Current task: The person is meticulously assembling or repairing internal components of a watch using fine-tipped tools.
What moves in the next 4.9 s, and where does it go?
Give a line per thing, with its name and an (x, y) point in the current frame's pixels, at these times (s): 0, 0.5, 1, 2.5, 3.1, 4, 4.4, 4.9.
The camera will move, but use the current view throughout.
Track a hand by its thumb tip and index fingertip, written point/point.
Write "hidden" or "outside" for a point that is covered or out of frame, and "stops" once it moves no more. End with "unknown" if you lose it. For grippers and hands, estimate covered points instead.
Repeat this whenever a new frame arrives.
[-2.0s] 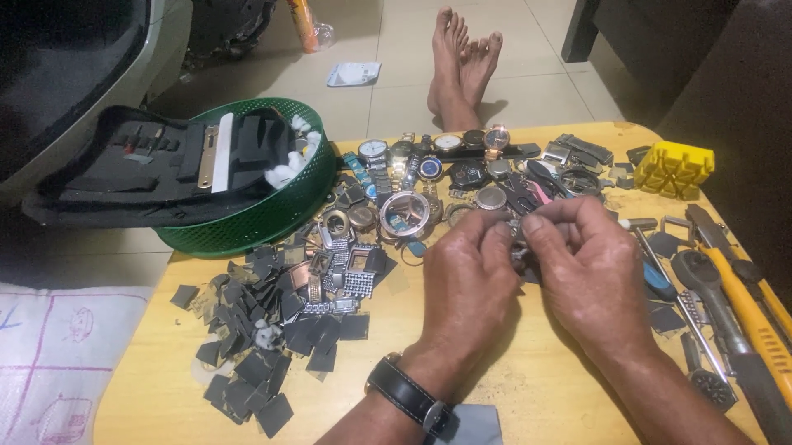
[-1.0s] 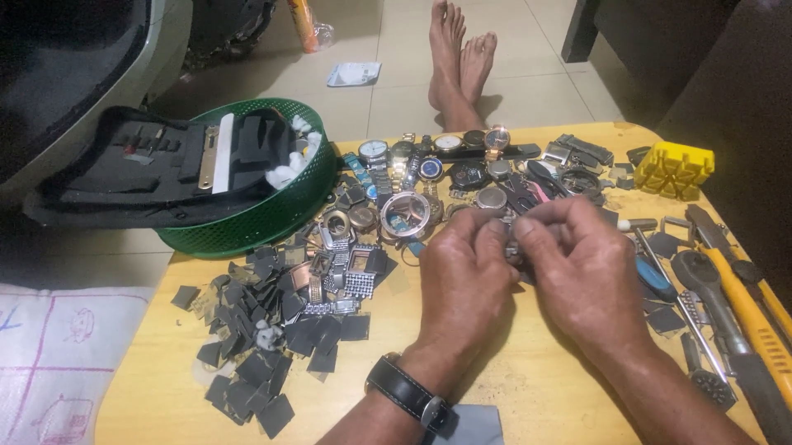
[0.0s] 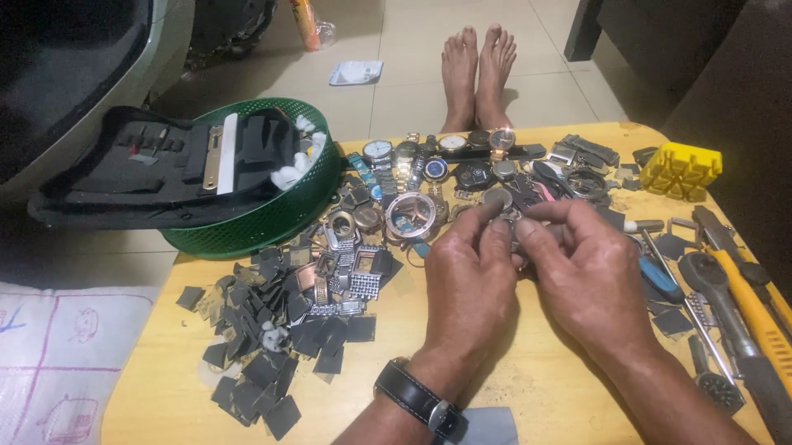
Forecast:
small silver watch case: (511, 227) (523, 240) (511, 237) (514, 237) (517, 234) (521, 234) (521, 235) (532, 236)
left hand: (506, 232)/(501, 195) (513, 234)/(512, 225) (501, 230)/(502, 221) (502, 227)/(505, 221) (509, 227)/(512, 222) (511, 231)/(512, 220) (511, 233)/(509, 202) (525, 236)/(514, 201)
right hand: (526, 234)/(529, 216) (543, 235)/(546, 220) (525, 247)/(520, 236) (534, 242)/(530, 230) (538, 237)/(536, 223) (540, 234)/(540, 218) (540, 235)/(538, 219) (549, 228)/(543, 212)

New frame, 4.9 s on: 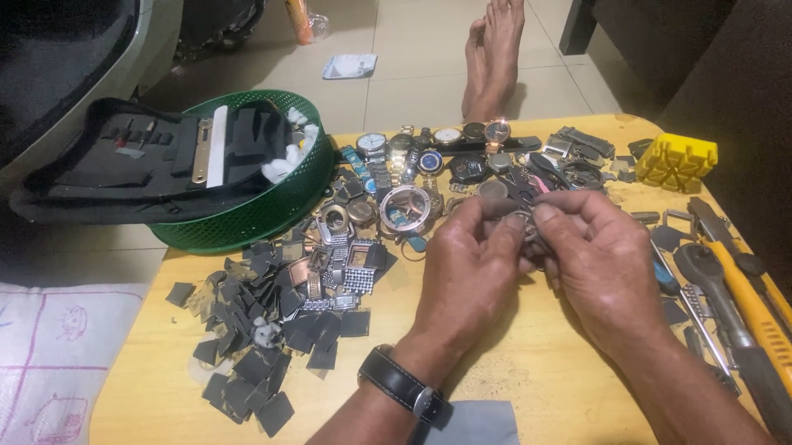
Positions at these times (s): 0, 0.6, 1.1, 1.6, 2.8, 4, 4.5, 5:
small silver watch case: (526, 227) (526, 228) (518, 223) (524, 232) (522, 236) (539, 240) (522, 235) (518, 228)
small dark sandpaper piece: hidden (540, 211) (543, 208) (529, 216) (539, 233) (550, 220) (534, 211) (529, 220)
left hand: (519, 227)/(508, 192) (516, 225)/(524, 211) (510, 225)/(514, 206) (515, 228)/(524, 220) (512, 231)/(527, 221) (533, 230)/(536, 229) (517, 220)/(527, 221) (515, 217)/(520, 217)
right hand: (544, 219)/(537, 203) (550, 216)/(544, 195) (554, 218)/(556, 194) (541, 223)/(542, 199) (556, 217)/(563, 197) (561, 214)/(568, 184) (537, 232)/(539, 193) (560, 216)/(593, 174)

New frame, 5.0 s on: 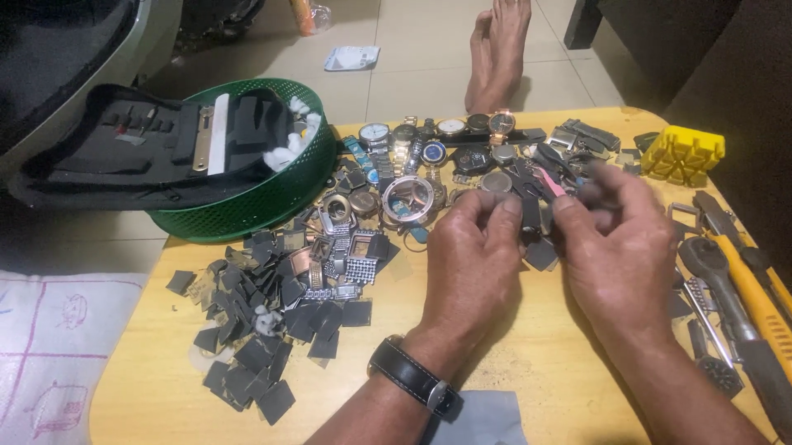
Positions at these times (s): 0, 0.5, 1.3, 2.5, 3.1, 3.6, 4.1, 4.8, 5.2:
left hand: (517, 210)/(523, 211) (507, 213)/(507, 179) (514, 223)/(528, 199) (513, 221)/(523, 204) (515, 224)/(522, 204) (517, 225)/(527, 208) (512, 222)/(521, 205) (516, 225)/(526, 209) (529, 224)/(541, 210)
right hand: (562, 210)/(596, 168) (537, 220)/(536, 198) (543, 219)/(546, 202) (540, 222)/(544, 211) (544, 223)/(550, 211) (545, 222)/(550, 206) (533, 232)/(538, 217) (542, 226)/(550, 211) (552, 217)/(559, 203)

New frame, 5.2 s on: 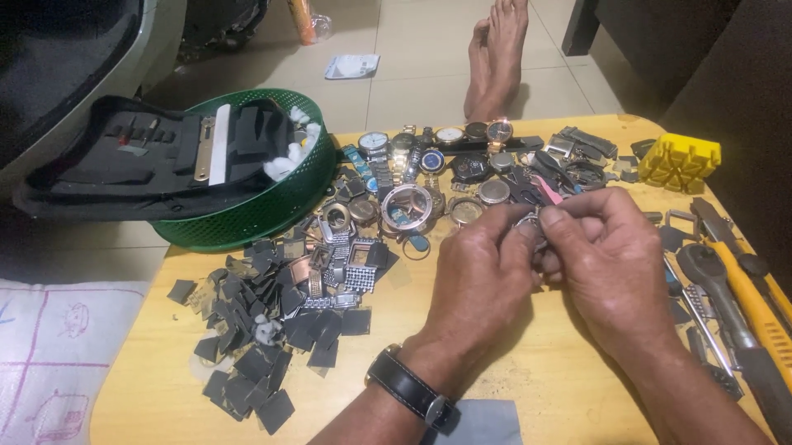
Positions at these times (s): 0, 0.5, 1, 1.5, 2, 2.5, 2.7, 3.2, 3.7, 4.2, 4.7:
small silver watch case: (533, 231) (538, 237) (531, 233) (524, 231) (519, 220) (532, 232) (528, 235) (541, 240) (536, 238) (533, 234) (546, 241)
small dark sandpaper piece: (542, 210) (544, 211) (538, 216) (531, 221) (528, 225) (533, 220) (535, 218) (540, 213) (545, 213) (538, 213) (546, 210)
left hand: (530, 231)/(542, 216) (529, 236)/(547, 221) (524, 232)/(532, 212) (514, 227)/(519, 214) (509, 223)/(510, 206) (520, 228)/(534, 225) (516, 230)/(523, 220) (530, 235)/(541, 228) (518, 230)/(518, 201) (516, 226)/(523, 226) (529, 236)/(539, 236)
right hand: (554, 223)/(560, 208) (557, 219)/(561, 207) (543, 231)/(551, 213) (539, 236)/(544, 222) (533, 241)/(537, 229) (547, 228)/(551, 213) (542, 233)/(544, 220) (553, 221)/(559, 208) (556, 222)/(557, 205) (551, 222)/(546, 206) (558, 217)/(557, 204)

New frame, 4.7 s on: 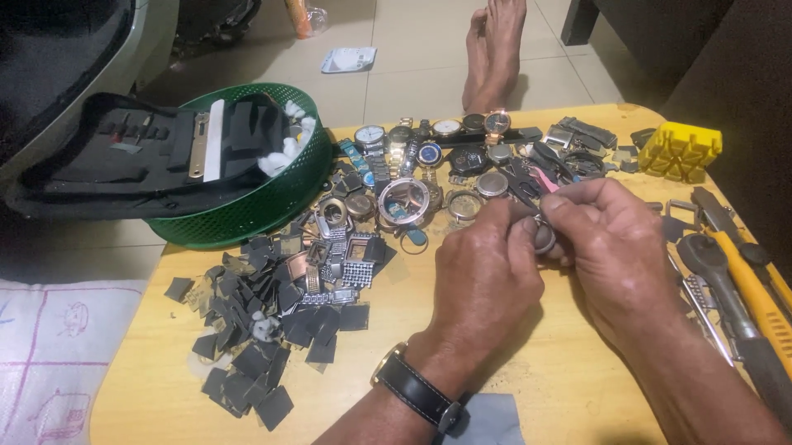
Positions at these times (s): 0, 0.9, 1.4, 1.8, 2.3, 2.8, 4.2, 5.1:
small silver watch case: (541, 234) (512, 213) (520, 223) (526, 222) (528, 226) (530, 226) (526, 224) (536, 231)
small dark sandpaper piece: (541, 203) (538, 209) (523, 208) (530, 209) (531, 213) (534, 209) (532, 209) (536, 203)
left hand: (524, 229)/(534, 229) (491, 208)/(495, 204) (507, 210)/(511, 207) (516, 221)/(520, 208) (516, 220)/(521, 217) (515, 215)/(520, 212) (512, 222)/(519, 216) (526, 223)/(534, 226)
right hand: (553, 209)/(553, 196) (550, 215)/(545, 199) (536, 219)/(535, 209) (544, 219)/(545, 201) (545, 222)/(542, 205) (550, 216)/(550, 216) (544, 217)/(542, 196) (552, 211)/(551, 210)

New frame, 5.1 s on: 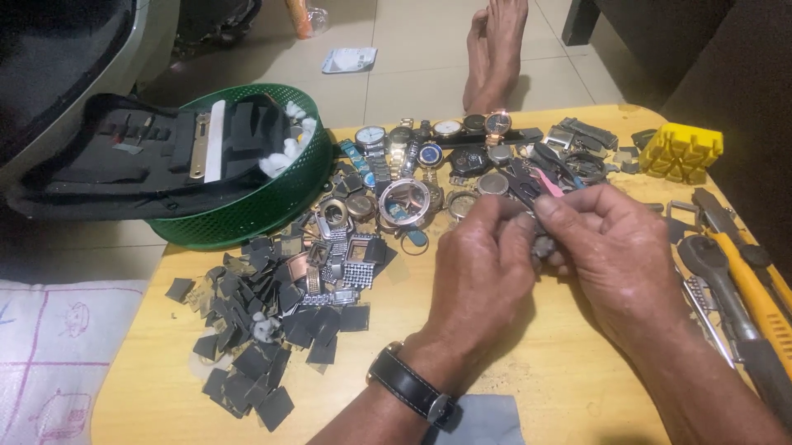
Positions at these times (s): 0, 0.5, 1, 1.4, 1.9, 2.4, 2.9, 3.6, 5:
small silver watch case: (537, 232) (525, 223) (532, 226) (527, 224) (535, 235) (527, 229) (546, 239) (523, 218) (528, 228)
small dark sandpaper piece: (537, 204) (542, 209) (542, 205) (536, 210) (540, 213) (533, 223) (543, 211) (536, 205) (535, 219)
left hand: (528, 224)/(535, 227) (513, 217)/(519, 210) (520, 219)/(525, 211) (515, 217)/(520, 214) (521, 222)/(530, 226) (512, 219)/(516, 211) (532, 228)/(540, 226) (516, 217)/(522, 205) (522, 217)/(527, 222)
right hand: (553, 212)/(552, 210) (556, 222)/(559, 219) (556, 214)/(556, 201) (546, 219)/(541, 210) (550, 221)/(549, 200) (548, 227)/(541, 197) (558, 212)/(553, 193) (548, 220)/(546, 202) (548, 228)/(545, 199)

